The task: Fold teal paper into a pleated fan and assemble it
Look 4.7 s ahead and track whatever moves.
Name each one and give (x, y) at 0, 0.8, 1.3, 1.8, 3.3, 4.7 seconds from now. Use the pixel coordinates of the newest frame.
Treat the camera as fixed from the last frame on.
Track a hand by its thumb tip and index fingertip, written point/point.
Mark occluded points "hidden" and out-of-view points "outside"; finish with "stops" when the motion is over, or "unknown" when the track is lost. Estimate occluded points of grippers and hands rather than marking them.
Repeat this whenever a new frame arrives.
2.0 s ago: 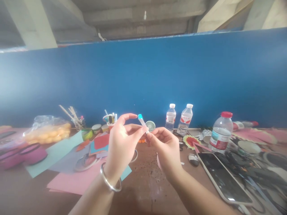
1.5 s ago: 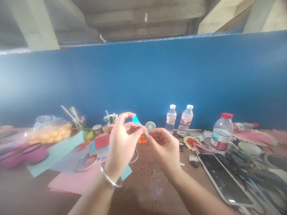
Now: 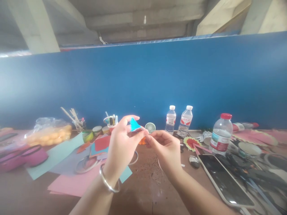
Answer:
teal pleated paper fan with white strip: (135, 125) (133, 123) (133, 120) (133, 122) (130, 119) (149, 156)
left hand: (145, 129)/(139, 119) (143, 128)/(135, 117) (143, 127)/(130, 115) (142, 127)/(129, 116) (142, 127)/(126, 114) (155, 147)/(157, 149)
right hand: (149, 137)/(148, 138) (149, 138)/(148, 139) (150, 137)/(149, 138) (148, 138)/(151, 138) (147, 139)/(147, 140) (154, 135)/(154, 135)

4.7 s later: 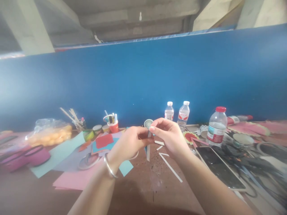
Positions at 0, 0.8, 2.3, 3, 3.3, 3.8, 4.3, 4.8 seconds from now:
teal pleated paper fan with white strip: (148, 148) (142, 153) (142, 148) (132, 150) (131, 151) (136, 156) (133, 152) (131, 148)
black-handled scissors: (176, 140) (176, 140) (164, 144) (145, 139) (145, 143) (161, 138) (160, 139) (155, 140)
small white tape scrap: hidden hidden hidden hidden (138, 144) (141, 158) (140, 162) (138, 164)
left hand: (153, 139)/(155, 142) (140, 151)/(147, 150) (139, 152)/(141, 148) (139, 148)/(139, 147) (139, 148)/(136, 152) (141, 158)/(135, 163) (140, 161)/(132, 164) (139, 146)/(138, 142)
right hand: (152, 128)/(152, 129) (177, 144)/(178, 144) (174, 145)/(174, 137) (151, 143)/(154, 133) (150, 145)/(151, 138) (166, 140)/(168, 134) (164, 140)/(166, 134) (156, 140)/(159, 131)

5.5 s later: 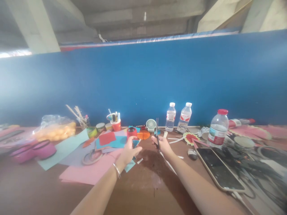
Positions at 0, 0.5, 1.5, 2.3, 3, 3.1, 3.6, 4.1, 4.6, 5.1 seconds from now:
teal pleated paper fan with white strip: (136, 143) (137, 139) (138, 140) (138, 140) (135, 140) (135, 140) (140, 149) (141, 139) (139, 143) (145, 145)
black-handled scissors: (157, 136) (148, 148) (148, 148) (148, 148) (157, 142) (160, 143) (161, 140) stops
left hand: (140, 147)/(139, 139) (137, 141)/(137, 138) (138, 142)/(140, 140) (138, 142)/(139, 140) (136, 139)/(137, 138) (136, 139)/(138, 139) (141, 145)/(143, 148) (139, 145)/(139, 139) (136, 141)/(136, 141) (142, 145)/(141, 144)
right hand: (153, 137)/(153, 141) (146, 153)/(151, 160) (145, 151)/(151, 159) (145, 152)/(153, 159) (156, 150)/(160, 143) (160, 151)/(164, 144) (142, 145)/(142, 143) (150, 141)/(154, 142) (147, 150)/(147, 148) (147, 146)/(143, 146)

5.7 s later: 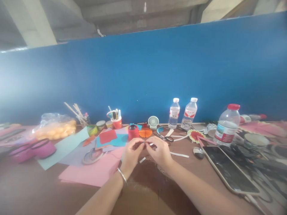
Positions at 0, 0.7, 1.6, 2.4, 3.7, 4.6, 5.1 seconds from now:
teal pleated paper fan with white strip: (148, 145) (149, 146) (146, 147) (148, 151) (145, 149) (145, 149) (145, 146)

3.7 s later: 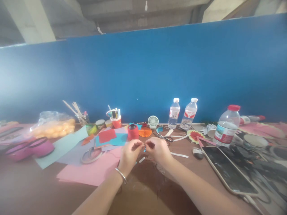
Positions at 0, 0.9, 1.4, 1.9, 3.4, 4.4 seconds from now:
teal pleated paper fan with white strip: (145, 149) (145, 149) (145, 146) (145, 145) (145, 141) (145, 143)
left hand: (143, 146)/(142, 145) (143, 145)/(142, 144) (142, 144)/(141, 143) (143, 145)/(142, 144) (140, 142)/(137, 140) (142, 144)/(139, 142)
right hand: (148, 146)/(146, 147) (148, 144)/(146, 146) (148, 144)/(145, 145) (148, 144)/(146, 146) (148, 142)/(144, 137) (147, 143)/(146, 144)

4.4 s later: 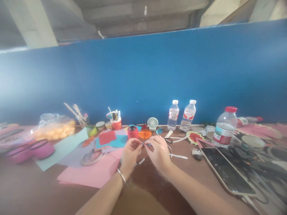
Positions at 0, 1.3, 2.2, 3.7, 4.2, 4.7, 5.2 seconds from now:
left hand: (142, 145)/(139, 143) (141, 144)/(138, 143) (140, 143)/(137, 137) (143, 144)/(144, 143) (144, 145)/(144, 143) (142, 143)/(141, 142) (142, 144)/(142, 142)

